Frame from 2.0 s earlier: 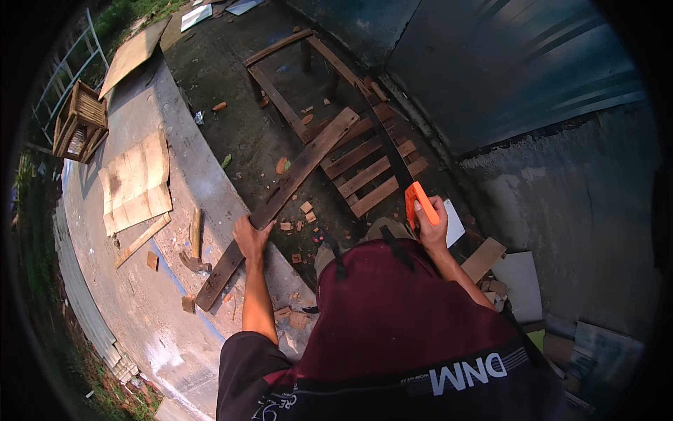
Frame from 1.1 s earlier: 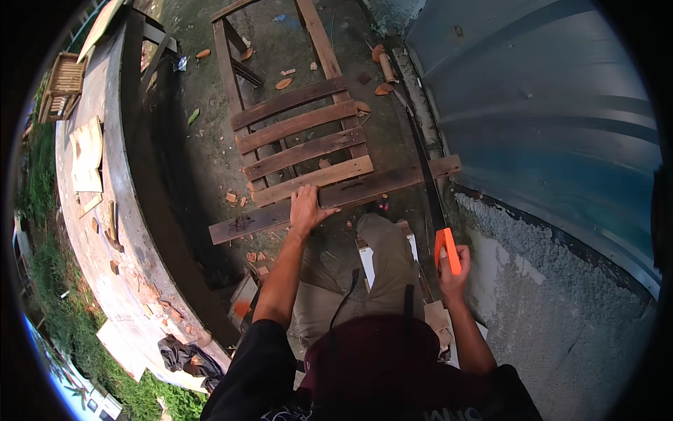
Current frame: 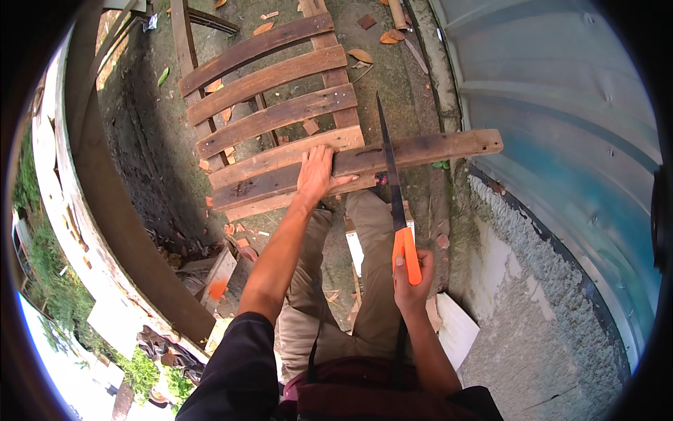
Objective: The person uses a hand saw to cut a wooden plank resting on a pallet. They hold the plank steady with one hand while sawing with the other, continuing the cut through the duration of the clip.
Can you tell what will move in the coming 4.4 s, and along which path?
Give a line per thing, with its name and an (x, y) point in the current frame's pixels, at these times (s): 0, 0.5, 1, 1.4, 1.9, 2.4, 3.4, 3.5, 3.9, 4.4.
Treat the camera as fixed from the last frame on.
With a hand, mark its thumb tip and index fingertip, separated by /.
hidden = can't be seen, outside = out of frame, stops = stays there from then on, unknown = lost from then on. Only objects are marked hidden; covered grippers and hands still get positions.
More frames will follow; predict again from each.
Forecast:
hand saw with orange handle: (395, 195) (400, 195) (396, 200) (391, 187) (390, 167) (395, 194) (423, 111) (421, 123) (421, 174) (416, 205)
long dark wooden plank: (355, 161) (364, 160) (364, 158) (363, 159) (364, 160) (363, 159) (361, 158) (362, 157) (360, 152) (353, 144)
left hand: (353, 180)/(335, 150) (359, 152)/(331, 126) (351, 145)/(324, 128) stops
right hand: (397, 258)/(406, 257) (401, 254)/(413, 247) (399, 257)/(409, 254) (394, 238)/(402, 246) (392, 215)/(398, 223) (400, 244)/(406, 251) (446, 178)/(444, 174) (440, 201)/(435, 179) (429, 243)/(430, 203) (419, 259)/(422, 229)

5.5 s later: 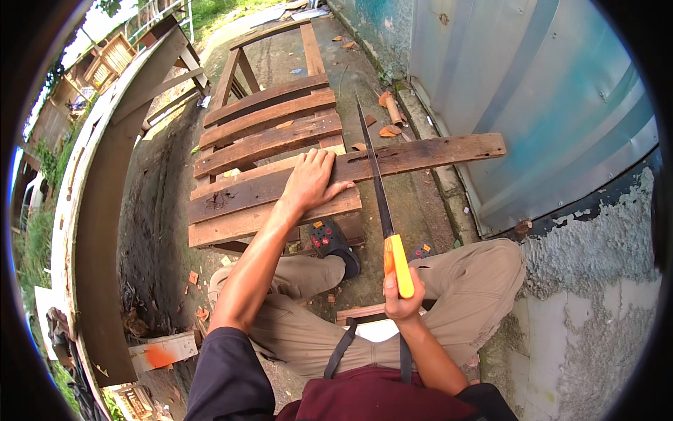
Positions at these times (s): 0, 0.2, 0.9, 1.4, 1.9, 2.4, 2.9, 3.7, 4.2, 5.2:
hand saw with orange handle: (382, 203) (381, 203) (375, 206) (387, 221) (388, 215) (384, 222) (380, 191) (381, 220) (390, 227) (391, 242)
left hand: (351, 185)/(331, 152) (354, 182)/(334, 151) (326, 146)/(315, 154) (357, 184)/(338, 158) (355, 186)/(333, 155) stops
right hand: (384, 276)/(392, 281) (384, 275)/(391, 279) (373, 281)/(379, 287) (389, 289)/(390, 291) (395, 286)/(395, 286) (388, 293)/(389, 290) (384, 255)/(386, 263) (385, 287)/(386, 287) (399, 297)/(395, 291) (397, 317)/(397, 298)

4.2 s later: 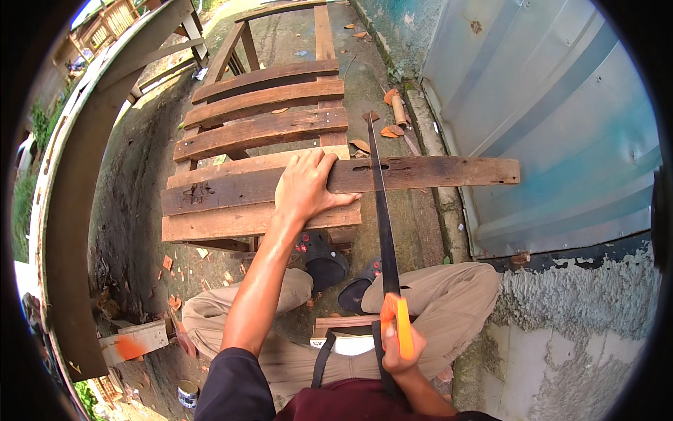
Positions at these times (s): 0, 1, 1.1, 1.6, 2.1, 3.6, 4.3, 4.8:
hand saw with orange handle: (387, 247) (385, 263) (387, 218) (384, 244) (383, 259) (377, 151) (386, 205) (382, 188)
right hand: (388, 325)/(384, 316) (384, 344)/(385, 324) (388, 292)/(385, 298) (385, 320)/(383, 315) (383, 327)/(382, 319) (373, 227)/(373, 236) (380, 286)/(380, 299) (373, 265)/(374, 276)

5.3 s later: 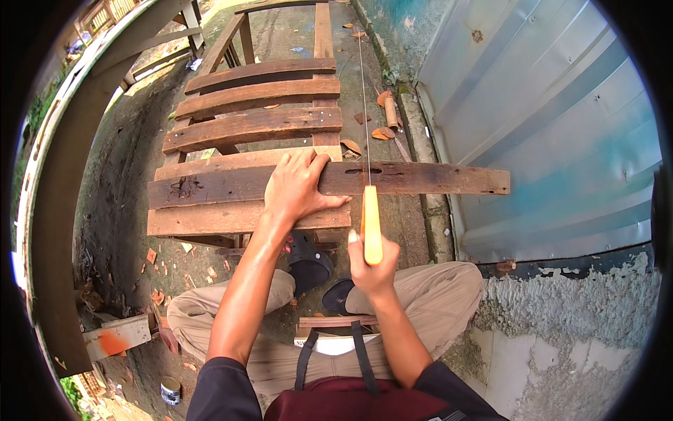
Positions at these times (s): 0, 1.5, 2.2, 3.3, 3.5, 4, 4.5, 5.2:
hand saw with orange handle: (369, 158) (375, 178) (371, 183) (369, 222) (371, 264) (372, 276) (373, 252) (373, 154)
right hand: (352, 235)/(356, 248) (364, 253)/(367, 269) (356, 268)/(359, 278) (357, 298)/(362, 310) (364, 339)/(366, 345) (362, 347)/(365, 354) (364, 327)/(367, 333) (368, 228)/(367, 242)

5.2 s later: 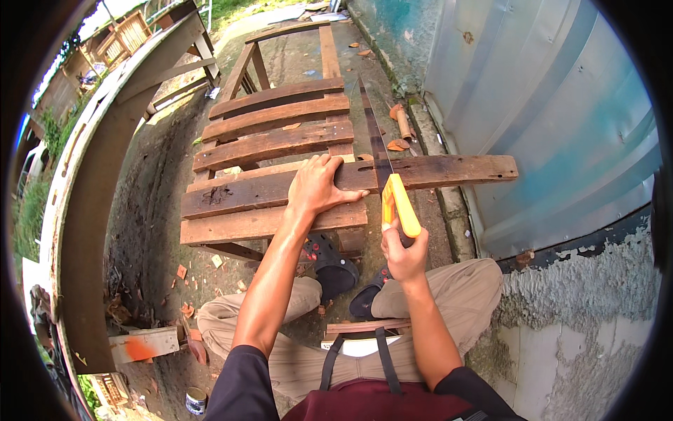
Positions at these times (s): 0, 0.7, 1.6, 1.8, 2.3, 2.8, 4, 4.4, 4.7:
hand saw with orange handle: (382, 158) (380, 167) (390, 221) (396, 263) (384, 234) (382, 213) (391, 195) (397, 277) (386, 169)
left hand: (362, 196)/(339, 161) (362, 198)/(338, 158) (343, 160)/(337, 167) (346, 162)/(340, 169) (342, 156)/(335, 160) (337, 165)/(330, 171) (344, 159)/(337, 165) (342, 159)/(335, 165) (343, 155)/(337, 159)
right hand: (383, 225)/(383, 239) (371, 235)/(374, 245) (385, 289)/(386, 289) (392, 330)/(394, 324) (368, 320)/(379, 304) (383, 283)/(388, 290) (390, 276)/(390, 286) (392, 340)/(392, 341) (385, 232)/(383, 242)

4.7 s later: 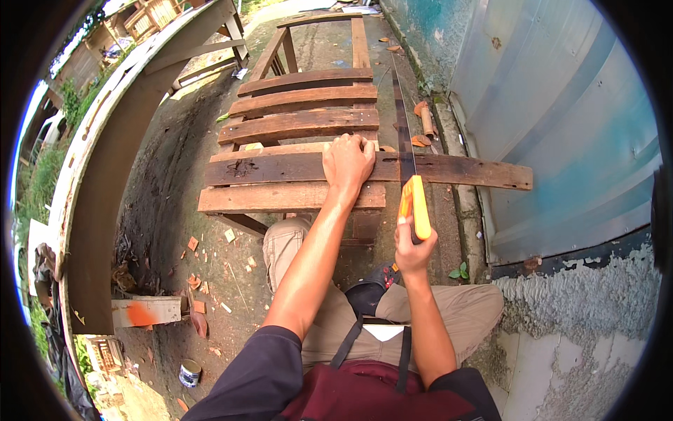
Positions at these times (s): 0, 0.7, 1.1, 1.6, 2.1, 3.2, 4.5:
hand saw with orange handle: (407, 158) (403, 197) (404, 148) (408, 173) (406, 206) (402, 217) (417, 218)
right hand: (400, 218)/(398, 228) (388, 268)/(389, 273) (393, 219)/(393, 232) (399, 251)/(398, 261) (397, 276)/(396, 282) (392, 287)/(394, 292) (398, 294)/(399, 302)

